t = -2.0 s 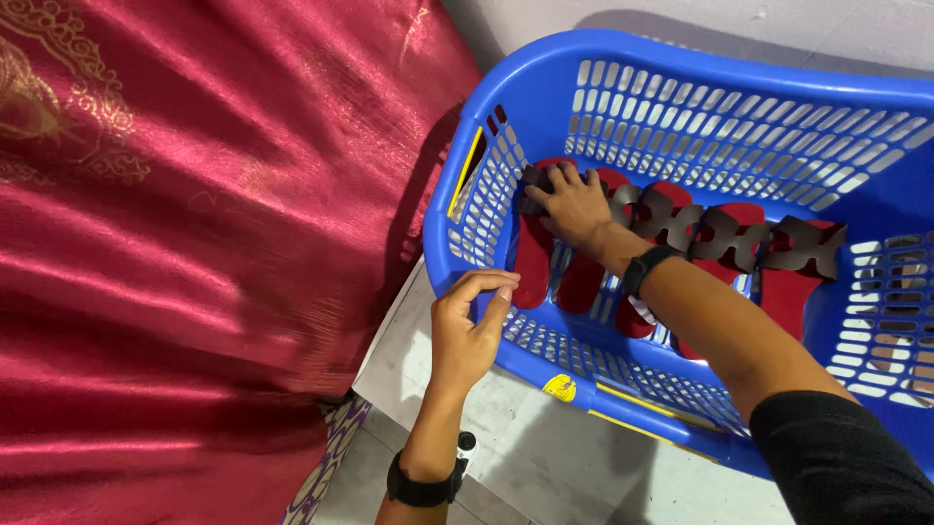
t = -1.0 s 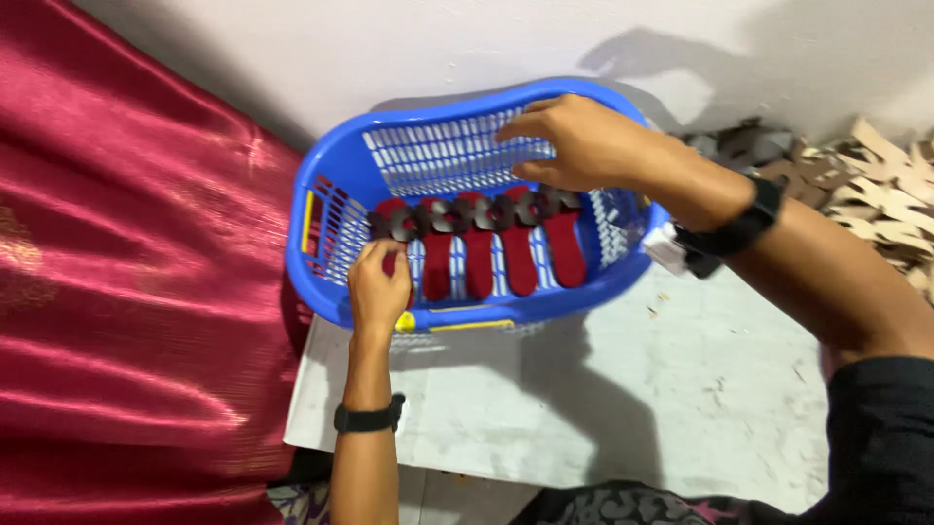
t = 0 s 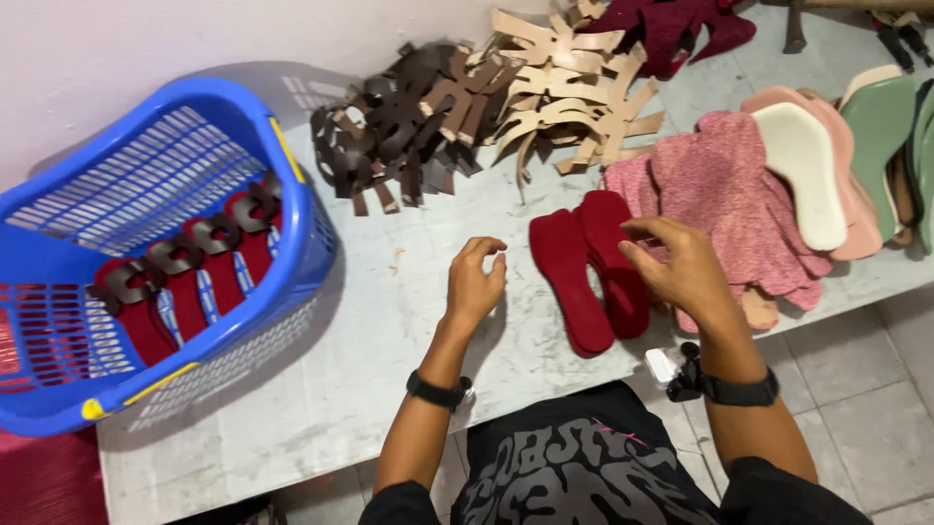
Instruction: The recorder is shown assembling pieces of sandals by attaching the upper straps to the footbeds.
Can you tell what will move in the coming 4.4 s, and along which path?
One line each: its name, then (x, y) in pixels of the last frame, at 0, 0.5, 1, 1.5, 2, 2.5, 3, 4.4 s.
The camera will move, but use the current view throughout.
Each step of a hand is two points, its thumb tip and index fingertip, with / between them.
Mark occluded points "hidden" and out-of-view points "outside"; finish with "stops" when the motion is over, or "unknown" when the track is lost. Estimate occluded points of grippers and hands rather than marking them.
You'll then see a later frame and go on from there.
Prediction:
red sandal footbed: (568, 280) (568, 280) (592, 278) (578, 275) (494, 234) (409, 310) (391, 322) (480, 267)
dark brown H-shaped strap: (347, 149) (347, 149) (347, 149) (347, 149) (347, 149) (347, 149) (343, 160) (456, 230)
left hand: (500, 256)/(503, 247) (573, 254)/(540, 227) (578, 247)/(545, 235) (571, 244)/(557, 226) (508, 221)/(531, 222) (403, 283)/(418, 280) (387, 296)/(402, 294) (476, 241)/(489, 233)
right hand: (624, 245)/(627, 224) (624, 249)/(625, 235) (596, 273)/(607, 260) (581, 297)/(602, 253) (510, 281)/(529, 227) (440, 216)/(443, 199) (371, 180)/(373, 162) (479, 227)/(500, 221)

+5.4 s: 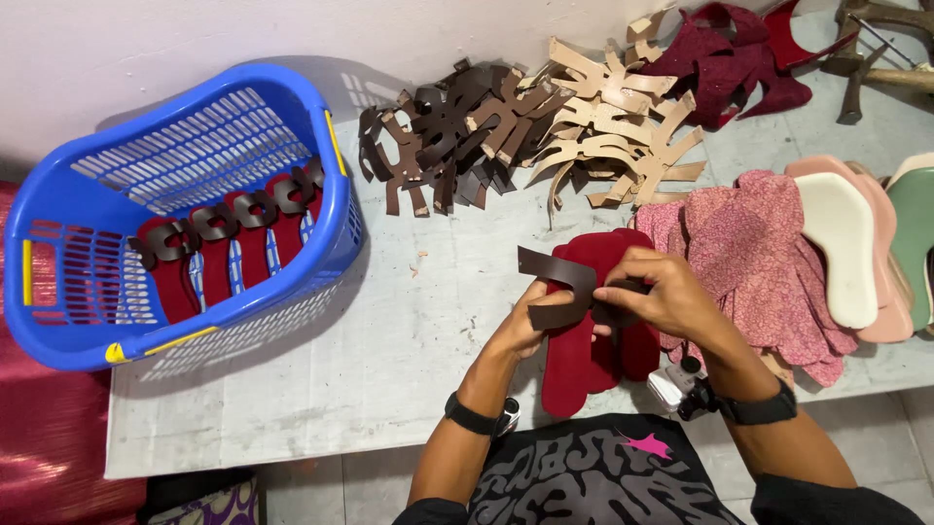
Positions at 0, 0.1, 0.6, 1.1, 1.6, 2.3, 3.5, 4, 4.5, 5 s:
red sandal footbed: (569, 332) (572, 333) (590, 337) (570, 323) (570, 323) (570, 323) (543, 336) (531, 312) (533, 329) (533, 336)
dark brown H-shaped strap: (587, 290) (593, 284) (605, 279) (579, 276) (570, 282) (564, 283) (546, 299) (538, 303) (536, 309) (538, 316)
left hand: (573, 291)/(586, 274) (574, 287)/(580, 269) (572, 313)/(568, 288) (554, 274)/(520, 218) (542, 276)/(535, 245) (538, 278)/(534, 252) (523, 291)/(524, 279) (520, 278)/(512, 270) (519, 286)/(513, 277) (524, 290)/(520, 279)
right hand: (600, 299)/(608, 288) (606, 292)/(613, 279) (614, 283)/(628, 282) (587, 280)/(600, 276) (577, 286)/(587, 280) (572, 288)/(583, 278) (556, 298)/(561, 285) (563, 266)/(565, 255) (567, 260)/(565, 253) (561, 256)/(558, 281)

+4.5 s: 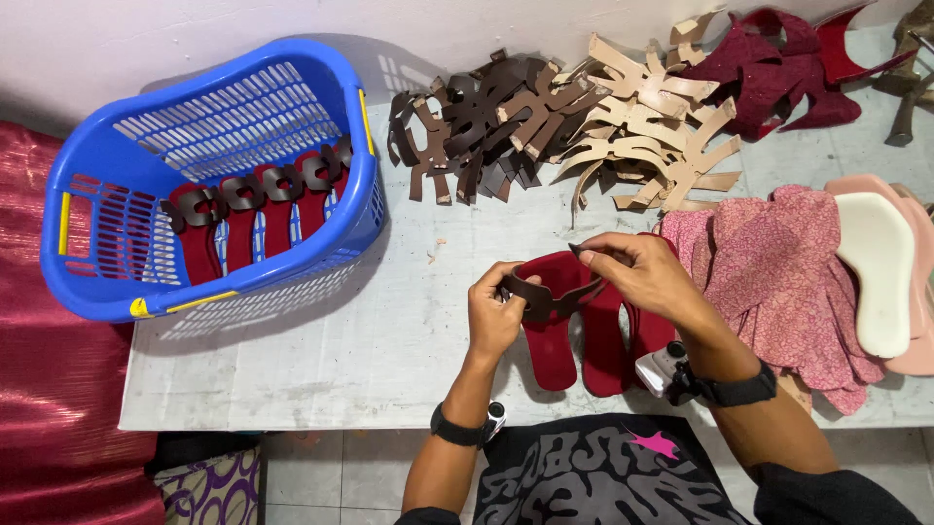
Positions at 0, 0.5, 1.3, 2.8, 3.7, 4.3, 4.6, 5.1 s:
red sandal footbed: (549, 322) (548, 329) (543, 334) (523, 361) (540, 364) (543, 380) (539, 378) (510, 380)
dark brown H-shaped strap: (553, 303) (554, 311) (557, 316) (537, 337) (552, 338) (550, 348) (549, 342) (525, 336)
left hand: (537, 280)/(532, 270) (541, 284)/(538, 273) (545, 288)/(539, 279) (525, 317)/(525, 300) (541, 309)/(541, 284) (536, 315)/(535, 299) (535, 311)/(531, 294) (513, 309)/(514, 298)
right hand: (587, 258)/(585, 251) (582, 253)/(577, 279) (576, 279)/(574, 288) (542, 314)/(539, 306) (564, 309)/(564, 308) (560, 322)/(560, 321) (558, 316)/(556, 316) (531, 304)/(530, 303)

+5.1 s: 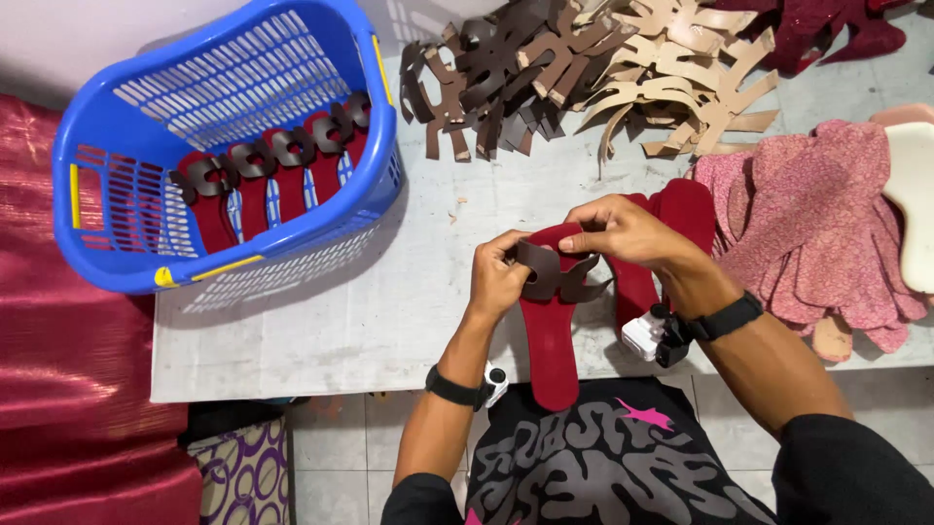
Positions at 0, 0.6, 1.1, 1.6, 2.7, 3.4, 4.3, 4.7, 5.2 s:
red sandal footbed: (549, 316) (471, 346) (447, 352) (485, 365) (485, 323) (484, 320) (498, 312) (507, 315) (512, 314)
dark brown H-shaped strap: (558, 279) (488, 310) (460, 318) (477, 330) (460, 283) (457, 279) (470, 276) (475, 289) (474, 289)
left hand: (544, 251)/(544, 241) (475, 280)/(474, 272) (449, 288)/(449, 280) (431, 289)/(455, 280) (443, 252)/(446, 248) (436, 251)/(440, 248) (445, 248)/(450, 241) (450, 276)/(458, 268) (454, 279)/(460, 272)
right hand: (564, 245)/(562, 245) (502, 284)/(500, 280) (469, 291)/(469, 291) (477, 297)/(481, 298) (490, 298)/(482, 266) (489, 289)/(480, 264) (490, 280)/(487, 271) (498, 286)/(491, 283) (495, 290)/(491, 286)

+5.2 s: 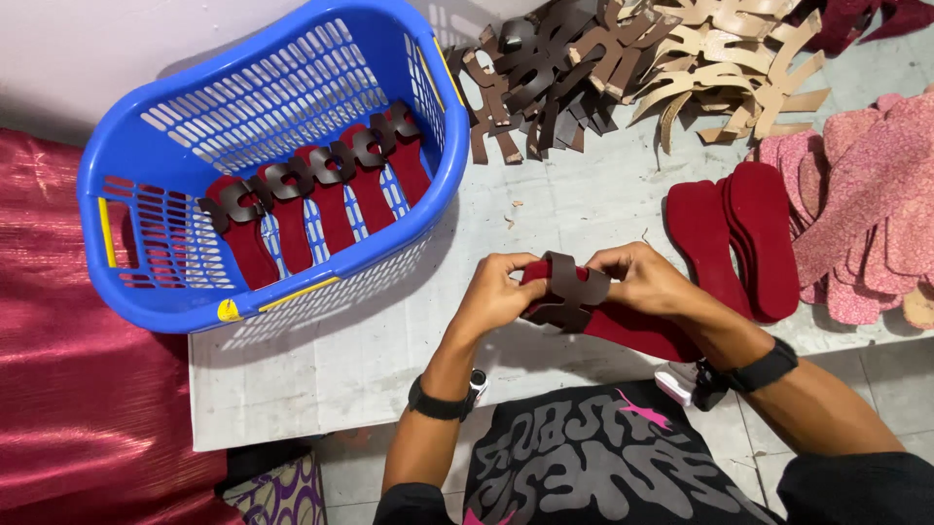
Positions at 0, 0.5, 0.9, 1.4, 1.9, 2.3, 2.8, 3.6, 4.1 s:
red sandal footbed: (613, 314) (602, 309) (598, 307) (606, 316) (605, 325) (598, 340) (600, 361) (613, 361) (616, 362)
dark brown H-shaped strap: (566, 292) (557, 286) (556, 283) (563, 287) (566, 292) (570, 305) (575, 316) (586, 316) (589, 315)
left hand: (550, 282)/(552, 274) (538, 273)/(545, 265) (540, 270)/(544, 264) (546, 269)/(550, 265) (550, 275)/(550, 272) (559, 286)/(554, 287) (566, 289)/(564, 290) (580, 287)/(579, 287) (585, 289)/(581, 291)
right hand: (586, 291)/(580, 287) (578, 286)/(584, 291) (577, 281)/(569, 281) (583, 288)/(588, 291) (584, 293)/(587, 302) (588, 312)/(582, 308) (593, 320)/(593, 314) (595, 314)/(580, 311) (602, 317)/(589, 308)

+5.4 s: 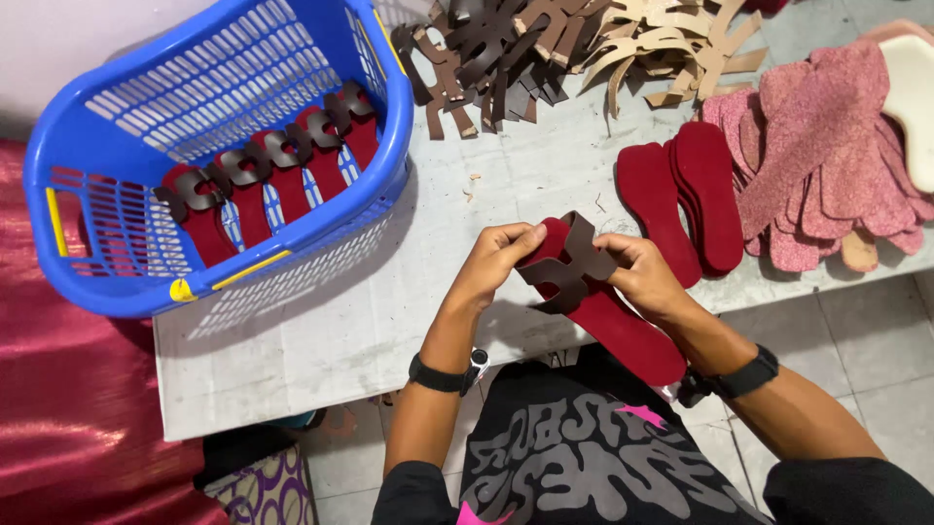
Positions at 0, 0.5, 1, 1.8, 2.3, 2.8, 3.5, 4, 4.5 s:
red sandal footbed: (604, 306) (641, 296) (660, 242) (651, 238) (648, 242) (632, 251) (572, 279) (549, 281) (531, 293)
dark brown H-shaped strap: (569, 264) (612, 252) (642, 187) (646, 181) (638, 191) (612, 206) (548, 235) (524, 243) (500, 257)
left hand: (541, 230)/(553, 244) (566, 206)/(586, 227) (618, 243)/(599, 225) (612, 224)/(602, 211) (587, 230)/(594, 222) (579, 223)/(585, 227) (521, 253)/(529, 256) (506, 265)/(514, 256) (485, 279)/(492, 268)
right hand: (586, 264)/(579, 257) (625, 251)/(606, 218) (656, 197)/(655, 166) (660, 192)/(658, 165) (657, 194)/(655, 167) (629, 207)/(621, 181) (562, 238)/(558, 215) (535, 241)/(530, 217) (513, 254)/(507, 227)

